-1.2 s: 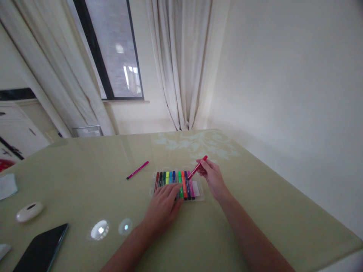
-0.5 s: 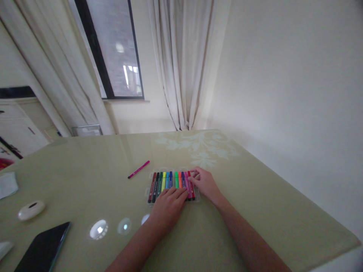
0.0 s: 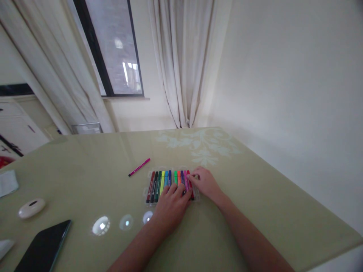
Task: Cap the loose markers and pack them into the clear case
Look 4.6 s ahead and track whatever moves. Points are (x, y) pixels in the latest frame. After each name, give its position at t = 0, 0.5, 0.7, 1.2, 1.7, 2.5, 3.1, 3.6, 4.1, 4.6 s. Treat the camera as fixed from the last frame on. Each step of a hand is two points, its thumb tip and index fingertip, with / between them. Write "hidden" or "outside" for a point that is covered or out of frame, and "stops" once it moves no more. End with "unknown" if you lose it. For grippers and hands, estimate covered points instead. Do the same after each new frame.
clear plastic marker case: (172, 187) (172, 186) (172, 186) (171, 186) (172, 186) (172, 185) (175, 181) (177, 173) (178, 181) (178, 182)
magenta marker: (140, 167) (141, 167) (144, 167) (197, 172) (194, 185) (194, 184) (196, 179) hidden hidden hidden
left hand: (188, 201)/(192, 191) (137, 172)/(136, 170) (137, 171)/(138, 173) (187, 196)/(190, 188) (189, 201)/(195, 190) (147, 172)/(145, 178) (150, 169)/(152, 182) (181, 185)/(176, 170) (176, 185)/(175, 172) (178, 186)/(178, 175)
right hand: (188, 175)/(189, 180) (189, 172)/(188, 176) (187, 172)/(186, 176) (194, 161)/(191, 164) (191, 176)/(190, 170) (195, 172)/(195, 176) (194, 168)/(193, 172) (183, 174)/(175, 166) (182, 178)/(179, 166) (181, 182)/(173, 175)

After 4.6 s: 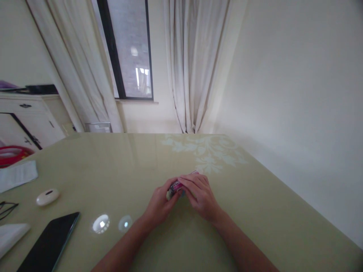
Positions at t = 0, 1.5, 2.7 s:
right hand: (184, 187)/(177, 179) (184, 190)/(178, 185) (193, 179)/(189, 171)

